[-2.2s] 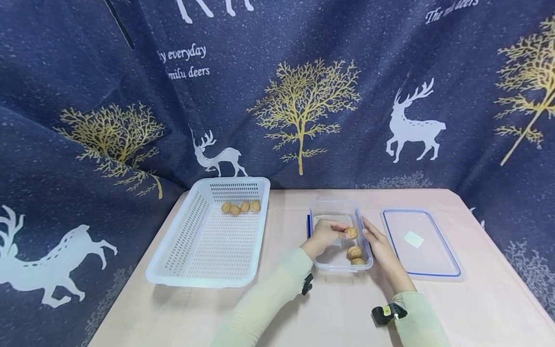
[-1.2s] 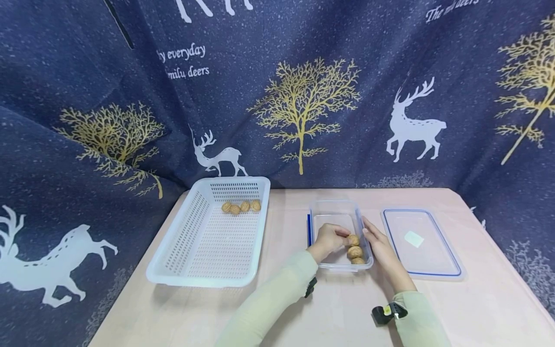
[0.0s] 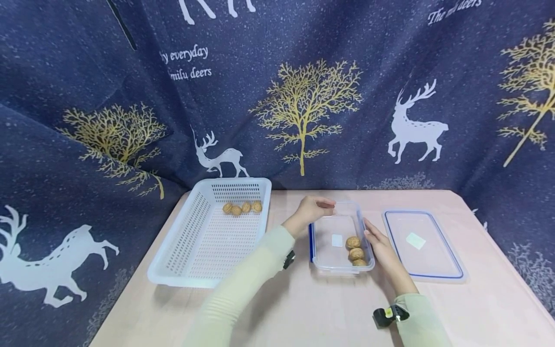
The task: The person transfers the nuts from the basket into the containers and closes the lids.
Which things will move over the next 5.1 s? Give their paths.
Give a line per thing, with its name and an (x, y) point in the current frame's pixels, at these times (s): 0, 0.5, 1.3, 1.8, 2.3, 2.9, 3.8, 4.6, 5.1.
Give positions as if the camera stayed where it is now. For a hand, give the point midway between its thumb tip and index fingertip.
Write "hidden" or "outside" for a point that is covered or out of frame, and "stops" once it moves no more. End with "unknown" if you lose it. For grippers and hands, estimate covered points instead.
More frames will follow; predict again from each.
left hand: (335, 208) (304, 187) (250, 179) (230, 187) (224, 196) (222, 206) (221, 207) (221, 202) (223, 197)

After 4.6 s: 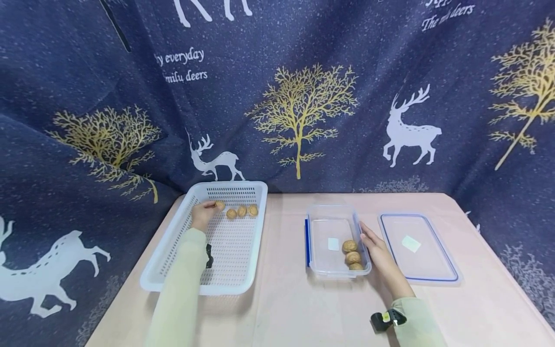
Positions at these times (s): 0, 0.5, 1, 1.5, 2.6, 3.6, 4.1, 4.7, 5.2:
brown walnut: (219, 205) (222, 202) (227, 197) (233, 191) (262, 173) (307, 184) (323, 200) (339, 218) (347, 228)
left hand: (216, 205) (218, 200) (223, 196) (229, 191) (259, 172) (305, 182) (322, 199) (339, 218) (347, 229)

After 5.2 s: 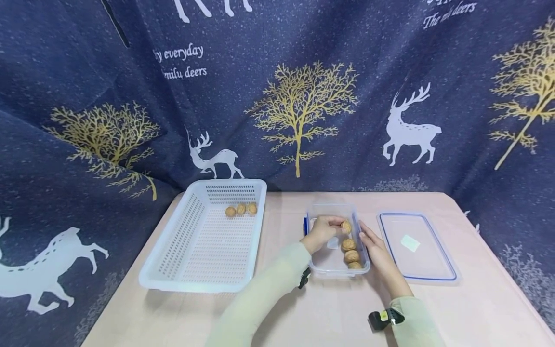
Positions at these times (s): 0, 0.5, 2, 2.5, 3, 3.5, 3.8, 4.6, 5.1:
left hand: (346, 227) (347, 231) (325, 197) (288, 177) (247, 182) (229, 197) (227, 203) (229, 211) (228, 210)

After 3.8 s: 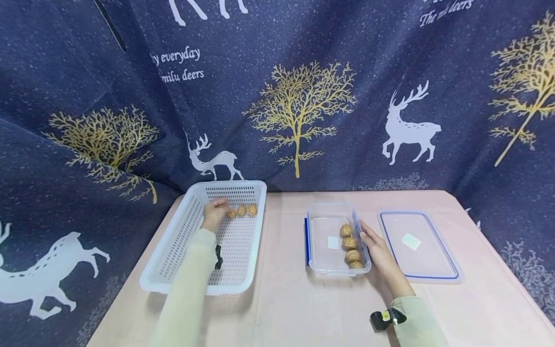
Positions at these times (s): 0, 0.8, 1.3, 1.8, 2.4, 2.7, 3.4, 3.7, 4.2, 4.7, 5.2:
brown walnut: (232, 213) (232, 214) (230, 212) (230, 208) (230, 205) (231, 202) (241, 189) (244, 184) (261, 175) (280, 170) (302, 173)
left hand: (227, 205) (229, 213) (228, 212) (228, 207) (228, 205) (230, 202) (238, 188) (242, 183) (258, 173) (278, 168) (299, 171)

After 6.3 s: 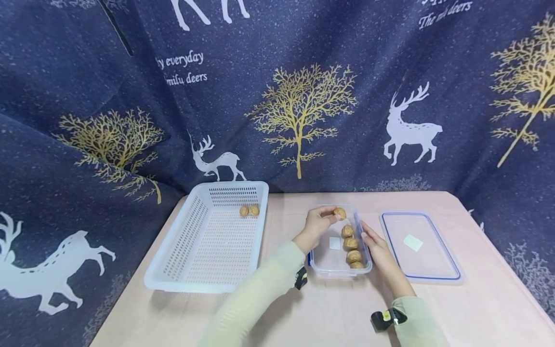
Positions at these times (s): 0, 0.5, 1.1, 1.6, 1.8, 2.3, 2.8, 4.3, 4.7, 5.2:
brown walnut: (340, 213) (342, 224) (341, 232) (340, 234) stops
left hand: (338, 213) (342, 225) (339, 233) (338, 235) (337, 234) (336, 220) (314, 190) (238, 189) (237, 199) (242, 207)

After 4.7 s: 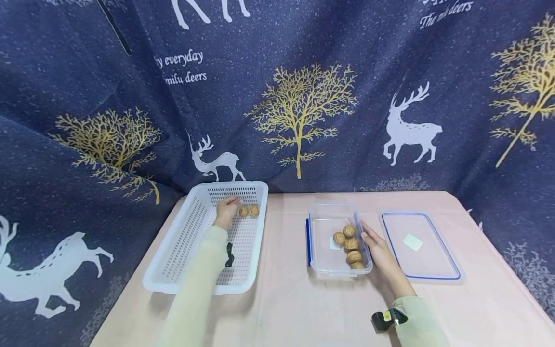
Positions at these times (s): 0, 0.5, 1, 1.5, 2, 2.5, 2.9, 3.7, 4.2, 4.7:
brown walnut: (243, 211) (244, 211) (244, 212) (241, 210) (241, 204) (241, 197) (243, 191) (256, 178) (277, 174) (305, 184)
left hand: (237, 199) (241, 208) (242, 211) (240, 211) (240, 203) (240, 197) (241, 190) (254, 177) (275, 172) (303, 182)

